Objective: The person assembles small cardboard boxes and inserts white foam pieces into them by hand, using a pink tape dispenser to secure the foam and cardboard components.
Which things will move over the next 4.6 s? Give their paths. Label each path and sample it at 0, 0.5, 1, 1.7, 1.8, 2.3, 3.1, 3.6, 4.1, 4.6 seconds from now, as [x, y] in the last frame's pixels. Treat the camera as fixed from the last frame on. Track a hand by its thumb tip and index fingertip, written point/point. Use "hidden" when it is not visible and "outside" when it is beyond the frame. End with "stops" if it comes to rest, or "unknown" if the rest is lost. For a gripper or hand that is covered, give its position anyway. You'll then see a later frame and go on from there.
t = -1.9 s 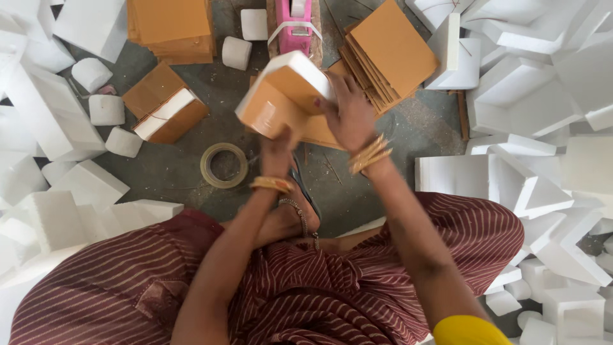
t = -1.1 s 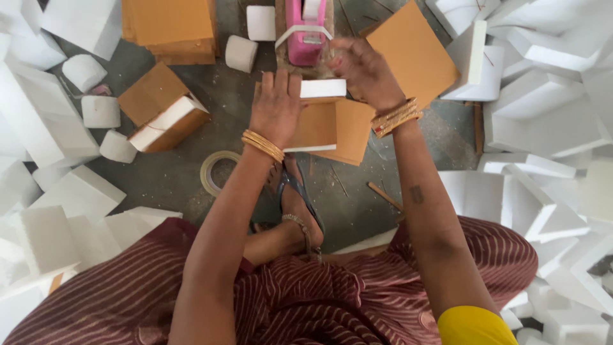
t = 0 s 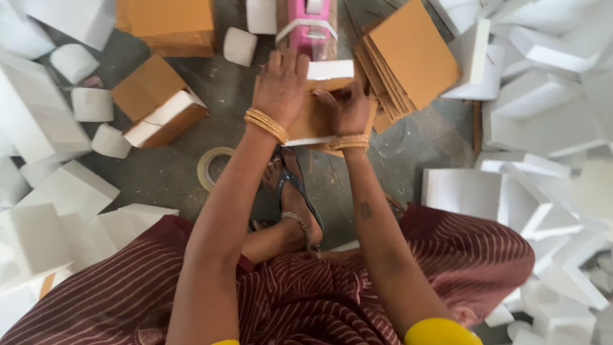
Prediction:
cardboard-covered foam corner piece: [312, 103] [313, 114] [314, 109] [313, 128] [312, 128] [301, 122] [306, 99] [302, 94] [317, 86] [315, 94]
left hand: [298, 81]/[300, 64] [296, 98]/[300, 79] [301, 94]/[304, 76] [298, 122]/[303, 101] [299, 124]/[302, 104] [280, 120]/[266, 99] [293, 109]/[288, 82] [294, 100]/[288, 74] [299, 93]/[295, 62] [296, 105]/[294, 68]
right hand: [316, 91]/[336, 93] [357, 78]/[359, 48] [315, 53]/[327, 17] [316, 98]/[339, 53] [321, 93]/[344, 51] [320, 132]/[328, 100] [335, 44]/[330, 34] [332, 86]/[330, 85] [318, 100]/[320, 111] [339, 107]/[345, 99]

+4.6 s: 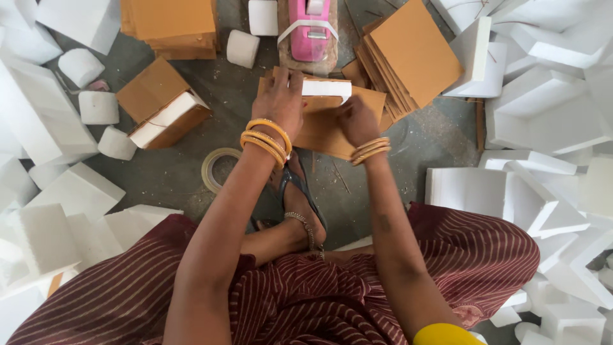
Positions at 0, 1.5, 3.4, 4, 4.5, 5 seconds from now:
white L-shaped foam piece: hidden hidden hidden outside [364, 115] [343, 101]
long brown cardboard sheet: [321, 121] [321, 121] [321, 121] [321, 121] [314, 106] [294, 101]
left hand: [297, 108]/[295, 71] [306, 114]/[302, 87] [293, 133]/[289, 110] [292, 127]/[275, 96] [281, 112]/[261, 94] [291, 119]/[268, 94]
right hand: [341, 109]/[346, 100] [351, 85]/[364, 56] outside outside [365, 141]/[381, 119] [318, 122]/[343, 108]

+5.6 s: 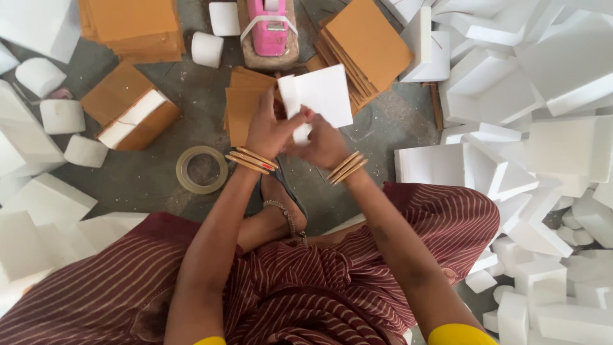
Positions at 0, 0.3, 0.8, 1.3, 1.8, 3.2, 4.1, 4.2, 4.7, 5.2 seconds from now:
white L-shaped foam piece: [314, 99] [316, 108] [322, 110] [296, 99] [285, 103] [270, 91] [286, 74] [286, 74] [285, 76] [281, 76]
long brown cardboard sheet: [280, 98] [325, 79] [312, 81] [285, 85] hidden hidden hidden hidden hidden hidden
folded square brown cardboard sheet: [370, 42] [370, 42] [370, 42] [370, 42] [370, 42] [295, 99] [279, 115] [281, 114] stops
left hand: [302, 112]/[277, 87] [289, 123]/[273, 101] [290, 132]/[274, 115] [271, 127]/[255, 114] [277, 88]/[269, 63] [277, 74]/[271, 59] [287, 93]/[271, 59] [275, 84]/[269, 61] [267, 90]/[268, 65] [274, 97]/[243, 68]
right hand: [285, 147]/[303, 105] [314, 135]/[334, 102] [357, 119]/[375, 87] [327, 126]/[338, 106] [298, 133]/[310, 139] [287, 131]/[319, 78] [281, 94]/[311, 51] [281, 92]/[315, 47] [279, 96]/[287, 75] [284, 98]/[289, 86]

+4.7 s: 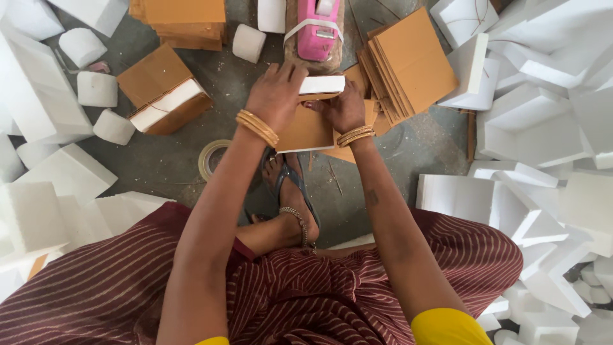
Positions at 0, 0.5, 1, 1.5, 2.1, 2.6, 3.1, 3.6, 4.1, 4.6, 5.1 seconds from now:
white L-shaped foam piece: [316, 88] [311, 86] [313, 91] [317, 87] [317, 85] [318, 85] [319, 88] [317, 91] [329, 125] [299, 93] [322, 97]
folded square brown cardboard sheet: [305, 125] [309, 124] [307, 126] [312, 120] [301, 124] [305, 125] [309, 124] [309, 128] [317, 150] [306, 112] [323, 117]
left hand: [296, 99]/[301, 76] [301, 106]/[275, 73] [297, 104]/[289, 77] [303, 98]/[293, 77] [304, 97]/[295, 74] [299, 98]/[296, 72] [296, 99]/[300, 78] [297, 101]/[299, 82] [305, 120]/[309, 101] [273, 101]/[251, 85] [337, 174]/[333, 160]
right hand: [307, 106]/[318, 86] [311, 108]/[317, 97] [308, 109]/[321, 87] [349, 24]/[348, 31] [319, 118]/[318, 118] [322, 107]/[345, 94] [332, 55]/[344, 28] [321, 70]/[336, 32] [342, 99]/[350, 84] [320, 138]/[330, 124] [341, 101]/[339, 71]

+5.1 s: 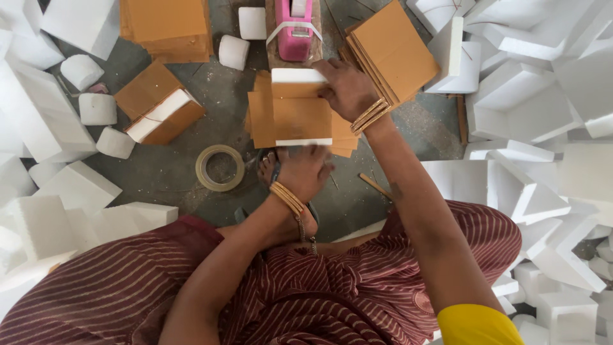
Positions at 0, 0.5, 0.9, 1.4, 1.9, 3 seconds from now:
white L-shaped foam piece: [301, 94] [303, 91] [307, 87] [305, 81] [304, 87] [309, 119]
folded square brown cardboard sheet: [302, 111] [304, 118] [308, 116] [296, 116] [300, 121] [304, 140]
left hand: [326, 167]/[322, 155] [294, 97]/[289, 73] [293, 95]/[289, 74] [291, 95]/[288, 71] [290, 101]/[285, 75] [296, 119]/[297, 103]
right hand: [319, 95]/[313, 67] [314, 102]/[310, 70] [301, 25]/[307, 35] [310, 109]/[311, 110] [309, 105]/[315, 82] [313, 102]/[327, 69]

